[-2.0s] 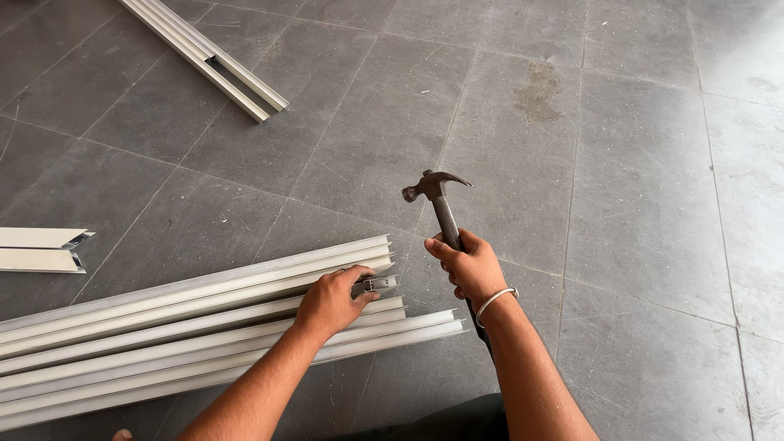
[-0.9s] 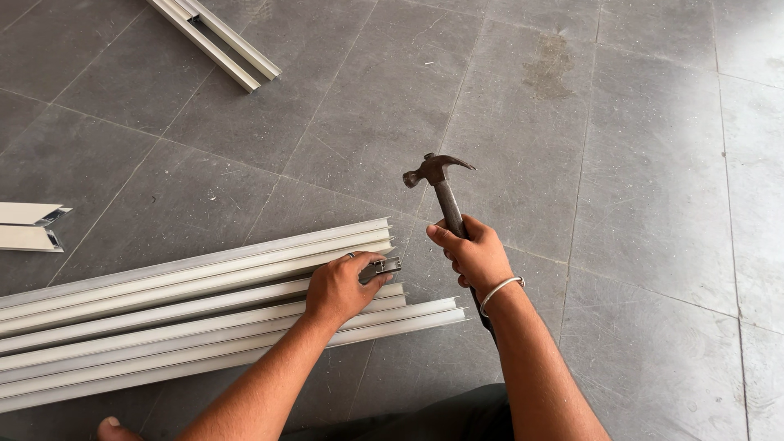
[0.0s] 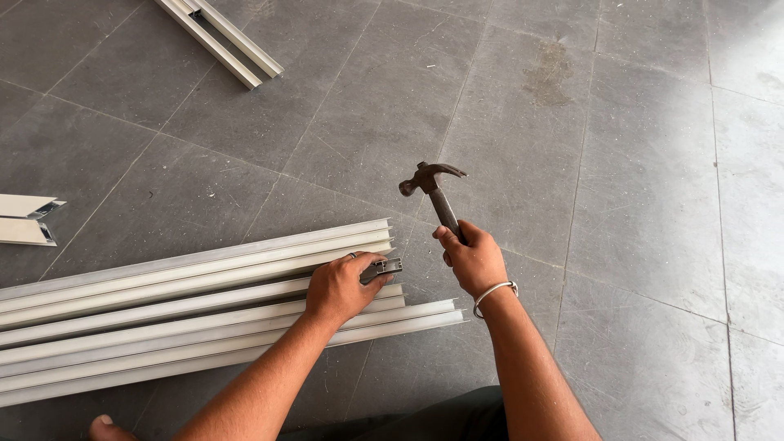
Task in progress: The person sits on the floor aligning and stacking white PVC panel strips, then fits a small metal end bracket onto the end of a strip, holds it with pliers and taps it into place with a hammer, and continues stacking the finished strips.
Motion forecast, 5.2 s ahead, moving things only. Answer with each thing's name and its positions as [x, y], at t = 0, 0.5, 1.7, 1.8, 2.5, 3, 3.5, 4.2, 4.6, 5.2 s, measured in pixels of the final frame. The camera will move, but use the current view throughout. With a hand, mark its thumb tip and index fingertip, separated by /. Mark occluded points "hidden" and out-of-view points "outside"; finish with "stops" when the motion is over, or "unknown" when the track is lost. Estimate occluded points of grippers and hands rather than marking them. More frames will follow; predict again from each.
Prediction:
claw hammer: [450, 224] [438, 249] [458, 245] [464, 252] [446, 246] [447, 246] [444, 246] [440, 247] stops
left hand: [390, 281]/[379, 263] [394, 278]/[385, 264] [387, 271]/[378, 250] [386, 285]/[377, 264] [383, 291]/[371, 277] [388, 292]/[375, 271] [386, 297]/[372, 278] [381, 294]/[372, 275] [376, 295]/[371, 277] [382, 290]/[371, 272]
right hand: [436, 228]/[441, 247] [431, 257]/[449, 273] [448, 251]/[457, 273] [453, 255]/[464, 277] [432, 250]/[441, 272] [434, 248]/[443, 270] [431, 251]/[439, 271] stops

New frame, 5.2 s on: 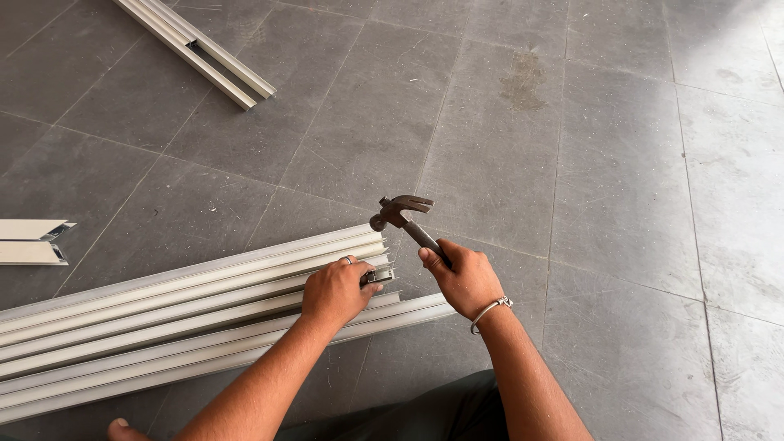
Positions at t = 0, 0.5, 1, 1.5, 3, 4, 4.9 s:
claw hammer: [430, 246] [431, 246] [431, 248] [431, 248] [448, 280] [475, 240] [457, 239]
right hand: [418, 249]/[430, 269] [419, 251]/[431, 270] [418, 251]/[431, 270] [418, 251]/[430, 271] [433, 282]/[452, 289] [461, 241]/[468, 265] [443, 240]/[450, 259]

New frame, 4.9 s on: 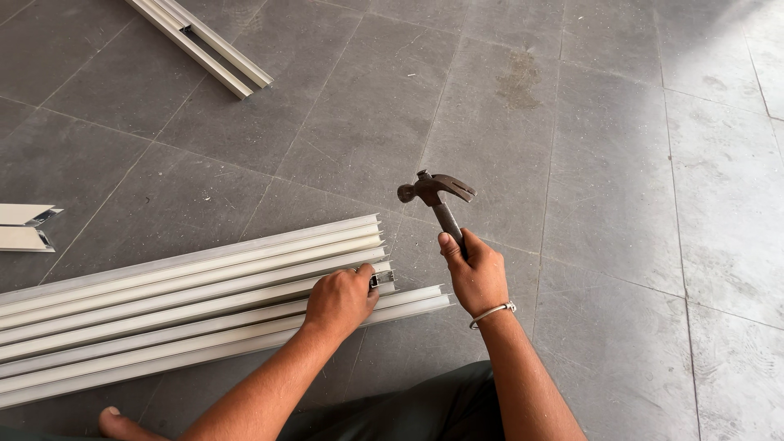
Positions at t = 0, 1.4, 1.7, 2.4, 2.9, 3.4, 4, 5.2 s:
left hand: [373, 291]/[364, 279] [385, 296]/[375, 278] [384, 293]/[375, 277] [379, 295]/[371, 272] [380, 294]/[371, 279] [381, 295]/[373, 280] [382, 294]/[374, 280] [397, 289]/[390, 271]

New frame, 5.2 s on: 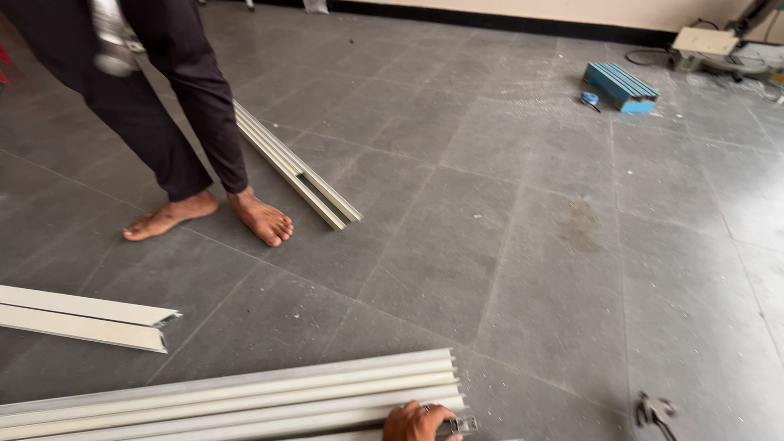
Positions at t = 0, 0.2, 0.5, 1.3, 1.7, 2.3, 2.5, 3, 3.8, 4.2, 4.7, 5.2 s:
ball-peen hammer with silver handle: [110, 25] [110, 25] [110, 25] [324, 82] [586, 224] outside outside outside [541, 423] [533, 416] [526, 414] [526, 415]
small metal end bracket: [461, 425] hidden hidden hidden [465, 430] [456, 429] [453, 430] [453, 418] [486, 440] stops
left hand: [465, 439]/[457, 415] [468, 427]/[460, 405] [470, 418]/[461, 396] [466, 418]/[456, 399] [465, 440]/[455, 421] outside/[446, 423] [454, 440]/[444, 421] [458, 435]/[444, 412] outside/[477, 432] stops

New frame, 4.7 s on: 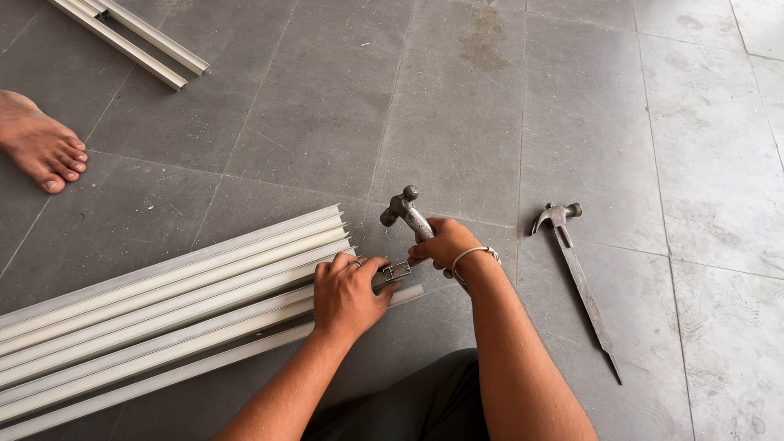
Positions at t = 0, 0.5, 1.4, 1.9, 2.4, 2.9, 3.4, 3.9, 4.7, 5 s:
ball-peen hammer with silver handle: [431, 243] [431, 244] [432, 244] [467, 228] [487, 280] [495, 236] [509, 242] [488, 242] stops
small metal end bracket: [394, 271] [395, 273] [396, 272] [399, 270] [403, 270] [401, 269] [412, 289] stops
left hand: [392, 287]/[381, 265] [393, 286]/[383, 269] [396, 285]/[385, 270] [399, 283]/[387, 269] [404, 284]/[392, 271] [404, 278]/[391, 263] [415, 300]/[402, 281] stops
right hand: [410, 254]/[417, 247] [410, 255]/[418, 249] [410, 255]/[419, 249] [430, 219]/[448, 229] [449, 274]/[460, 256] [460, 212]/[478, 202] [498, 198]/[497, 227] [468, 201]/[479, 236] [465, 202]/[474, 236] [464, 203]/[472, 236]

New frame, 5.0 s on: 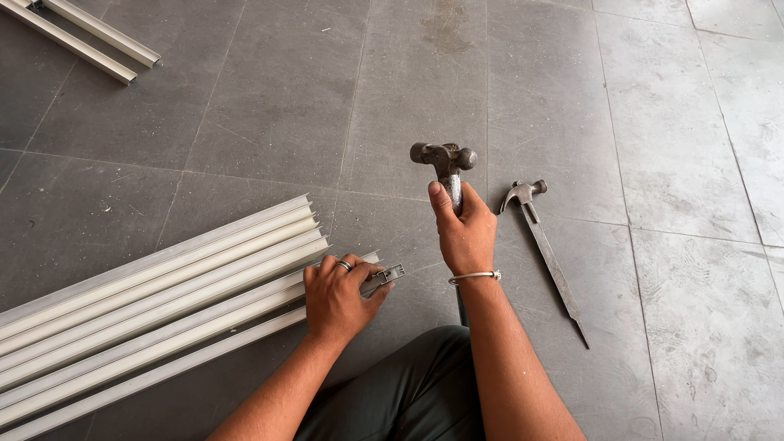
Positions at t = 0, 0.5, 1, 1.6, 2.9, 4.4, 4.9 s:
ball-peen hammer with silver handle: [454, 222] [453, 221] [453, 221] [453, 223] [448, 224] [504, 300] [505, 328]
small metal end bracket: [388, 274] [389, 274] [389, 274] [390, 274] [392, 273] [347, 300] [330, 328]
left hand: [389, 287]/[375, 272] [391, 286]/[377, 272] [392, 287]/[376, 271] [392, 286]/[379, 272] [395, 284]/[381, 271] [359, 307]/[345, 293] [332, 345]/[317, 321]
right hand: [431, 184]/[442, 217] [430, 184]/[442, 217] [430, 184]/[441, 218] [429, 186]/[443, 220] [424, 188]/[439, 222] [472, 285]/[490, 280] [325, 256]/[337, 252]

